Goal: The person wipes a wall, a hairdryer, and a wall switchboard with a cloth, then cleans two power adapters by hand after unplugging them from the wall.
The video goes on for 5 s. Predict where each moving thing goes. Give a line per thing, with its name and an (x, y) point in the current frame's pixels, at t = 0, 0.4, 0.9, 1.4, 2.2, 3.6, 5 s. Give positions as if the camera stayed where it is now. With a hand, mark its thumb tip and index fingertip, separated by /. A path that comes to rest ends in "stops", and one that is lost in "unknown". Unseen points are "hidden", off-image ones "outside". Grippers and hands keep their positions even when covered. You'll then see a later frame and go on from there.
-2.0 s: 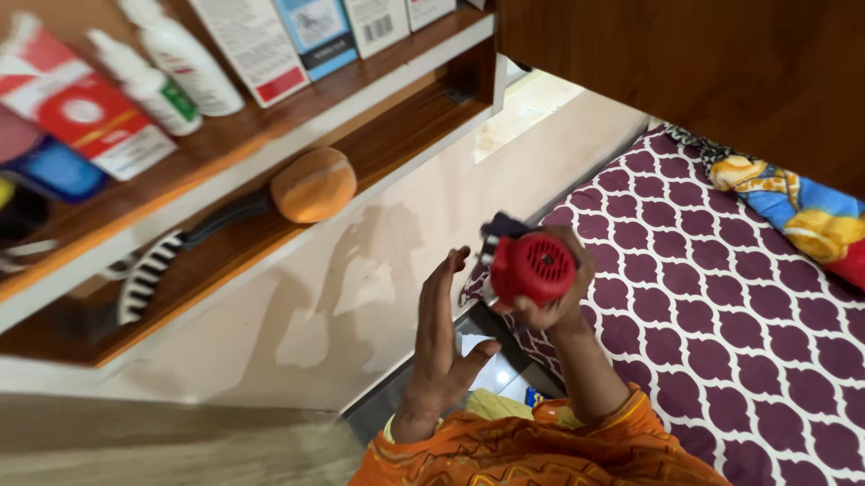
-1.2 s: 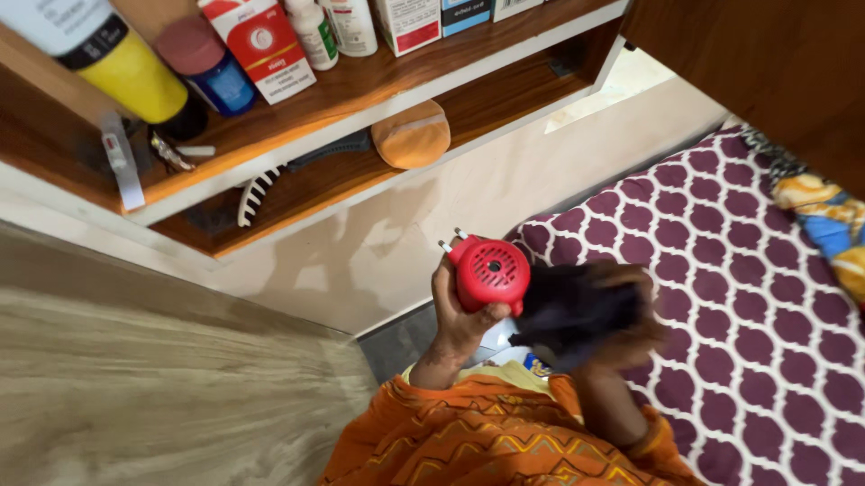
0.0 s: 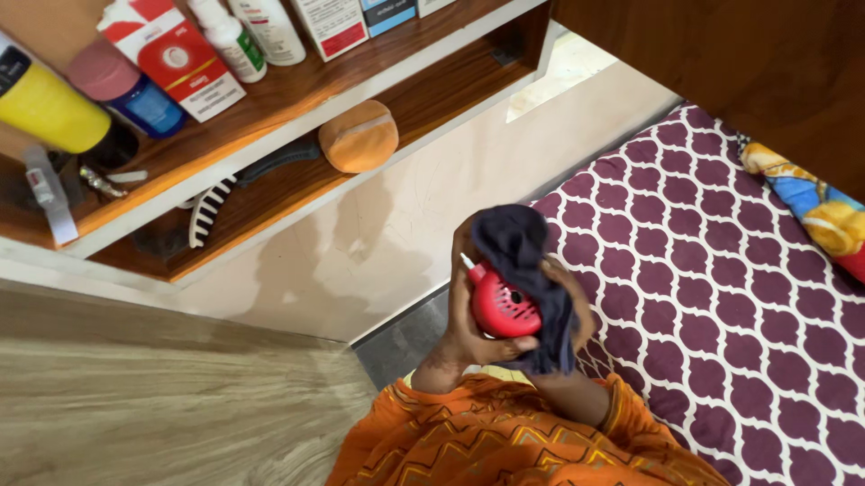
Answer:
red round plug-in device: (504, 304) (513, 299) (541, 247) (499, 246) (466, 230) (518, 189) (565, 148)
dark blue cloth: (530, 270) (555, 293) (541, 287) (544, 245) (533, 243) (590, 214) (576, 164)
left hand: (540, 343)/(493, 217) (528, 344)/(511, 227) (560, 268)/(518, 219) (544, 284)/(495, 221) (500, 255)/(448, 205) (527, 216)/(499, 176) (552, 188)/(537, 145)
right hand: (555, 324)/(541, 283) (517, 278)/(499, 257) (553, 254)/(524, 232) (561, 257)/(569, 233) (535, 251)/(547, 243) (586, 231)/(605, 211) (553, 174)/(581, 118)

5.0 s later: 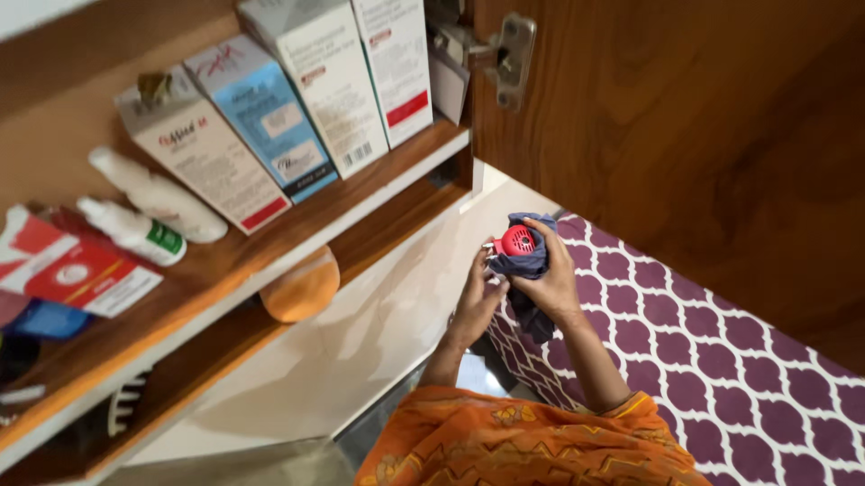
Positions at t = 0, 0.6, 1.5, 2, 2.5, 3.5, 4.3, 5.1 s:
red round plug-in device: (516, 243) hidden hidden (468, 179) (468, 179) hidden hidden hidden
dark blue cloth: (527, 265) (492, 220) (543, 254) (675, 480) outside outside outside hidden
left hand: (508, 285)/(489, 242) (508, 285)/(483, 242) (526, 304)/(508, 257) (639, 469)/(696, 446) outside outside unknown
right hand: (507, 275)/(525, 221) (478, 193)/(498, 175) (552, 260)/(547, 235) (642, 460)/outside outside outside unknown

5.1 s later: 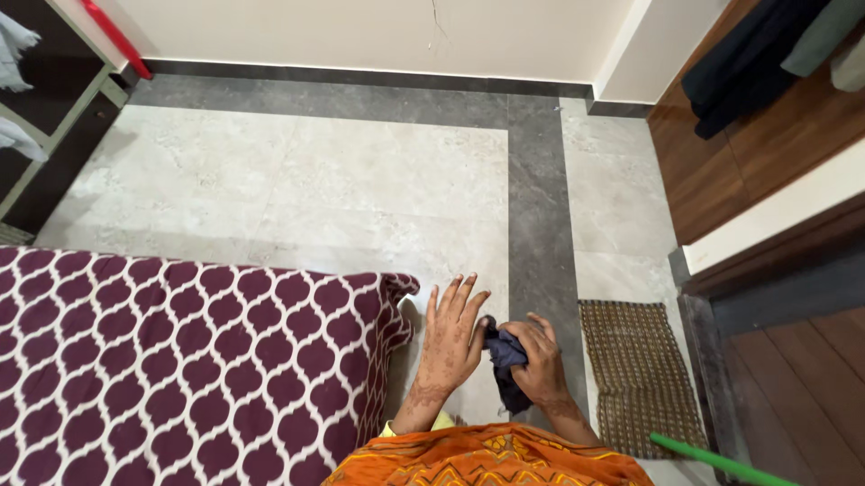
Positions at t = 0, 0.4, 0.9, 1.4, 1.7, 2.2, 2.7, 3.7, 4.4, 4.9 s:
dark blue cloth: (507, 362) (497, 234) (462, 108) (460, 25) outside outside outside outside outside outside
left hand: (481, 320)/(485, 292) (486, 206)/(476, 170) (452, 102)/(452, 89) (449, 28)/(452, 13) outside outside outside outside outside outside
right hand: (514, 350)/(503, 327) (510, 236)/(500, 208) (464, 110)/(466, 83) (461, 29)/(460, 5) outside outside outside outside outside outside

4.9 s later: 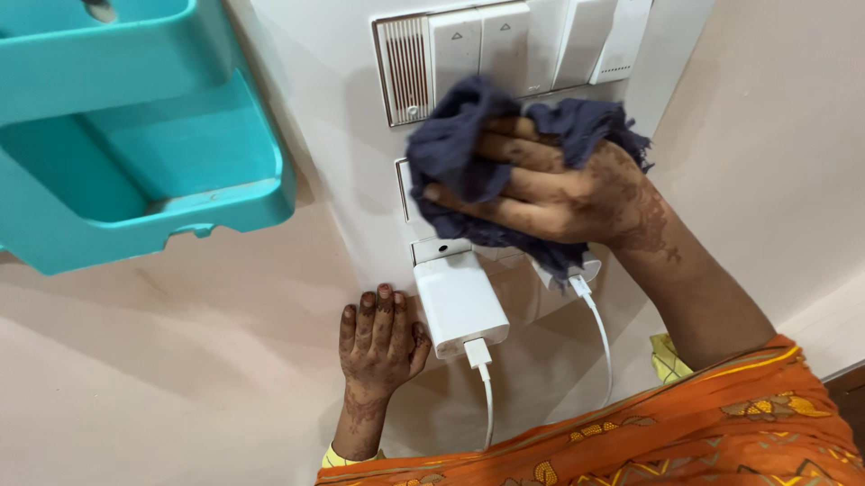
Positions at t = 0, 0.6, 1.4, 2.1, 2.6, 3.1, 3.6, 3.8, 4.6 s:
dark blue cloth: (520, 162) (539, 142) (677, 69) (651, 174) (599, 270) (583, 287) (580, 287) (582, 290) (586, 298)
left hand: (414, 324)/(398, 292) (416, 324)/(396, 294) (423, 325)/(397, 295) (425, 326)/(398, 298) (423, 319)/(401, 288) (423, 395)/(415, 357) (417, 435)/(416, 405) (411, 432)/(410, 405) (428, 397)/(426, 375)
right hand: (471, 190)/(434, 192) (495, 178)/(450, 171) (665, 93)/(685, 21) (601, 202)/(611, 162) (586, 284)/(579, 257) (572, 273)/(597, 224) (571, 254)/(561, 231) (573, 252)/(562, 230) (561, 285)/(540, 248)

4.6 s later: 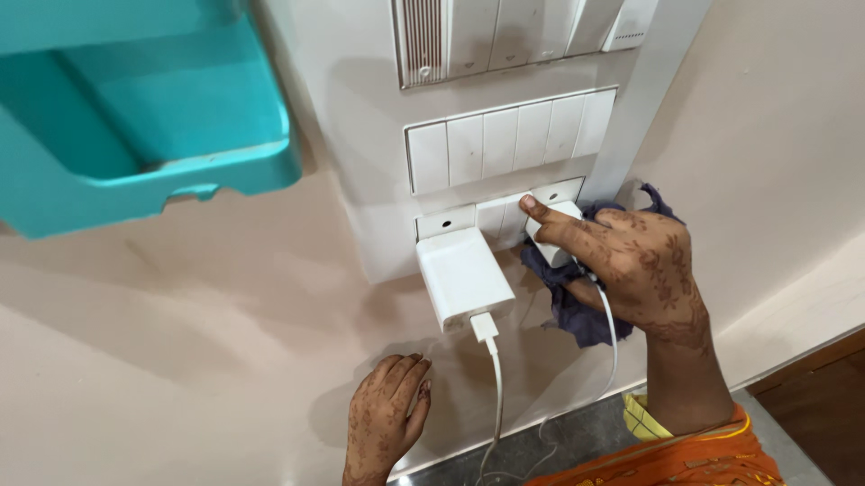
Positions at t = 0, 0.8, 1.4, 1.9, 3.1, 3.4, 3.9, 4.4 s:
dark blue cloth: (589, 281) (607, 266) (599, 285) (582, 293) (561, 290) (586, 294) (502, 334) (697, 355)
large white power adapter with cable: (465, 277) (465, 277) (465, 277) (465, 277) (484, 330) (464, 363) (419, 404) (413, 432)
left hand: (426, 383)/(424, 361) (437, 370)/(438, 348) (445, 381)/(444, 356) (440, 274)/(400, 240) (448, 298)/(446, 270) (450, 357)/(443, 340) (420, 403)/(414, 380) (409, 433)/(403, 407)
right hand: (564, 269)/(545, 230) (557, 249)/(536, 244) (564, 283)/(545, 239) (586, 252)/(561, 213) (566, 220)/(583, 174) (592, 266)/(604, 232) (496, 305)/(497, 236) (751, 367)/(770, 358)

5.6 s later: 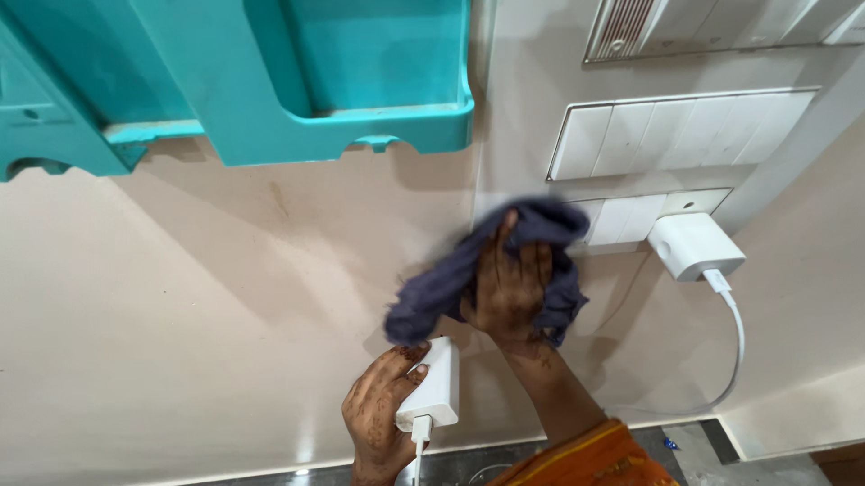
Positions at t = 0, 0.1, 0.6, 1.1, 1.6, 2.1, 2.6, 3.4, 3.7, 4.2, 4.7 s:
dark blue cloth: (489, 267) (486, 233) (515, 270) (589, 296) (530, 402) (649, 450) (626, 457) (559, 449) (589, 442) outside outside
large white power adapter with cable: (430, 385) (430, 387) (473, 368) (508, 398) (514, 427) (561, 446) (537, 452) (505, 474) (519, 477) (517, 444) (488, 456)
left hand: (443, 393)/(422, 372) (449, 398)/(426, 375) (482, 374)/(457, 361) (510, 408)/(498, 402) (521, 407)/(528, 412) (571, 460)/(565, 431) (566, 464)/(533, 451) outside/(500, 464) outside/(513, 476) outside/(528, 471) (519, 460)/(477, 459)
right hand: (464, 275)/(496, 227) (460, 250)/(490, 196) (517, 268)/(509, 238) (591, 300)/(613, 275) (547, 379)/(554, 355) (588, 423)/(603, 400) (545, 431)/(564, 402) outside/(565, 437) (624, 456)/(617, 428) outside outside

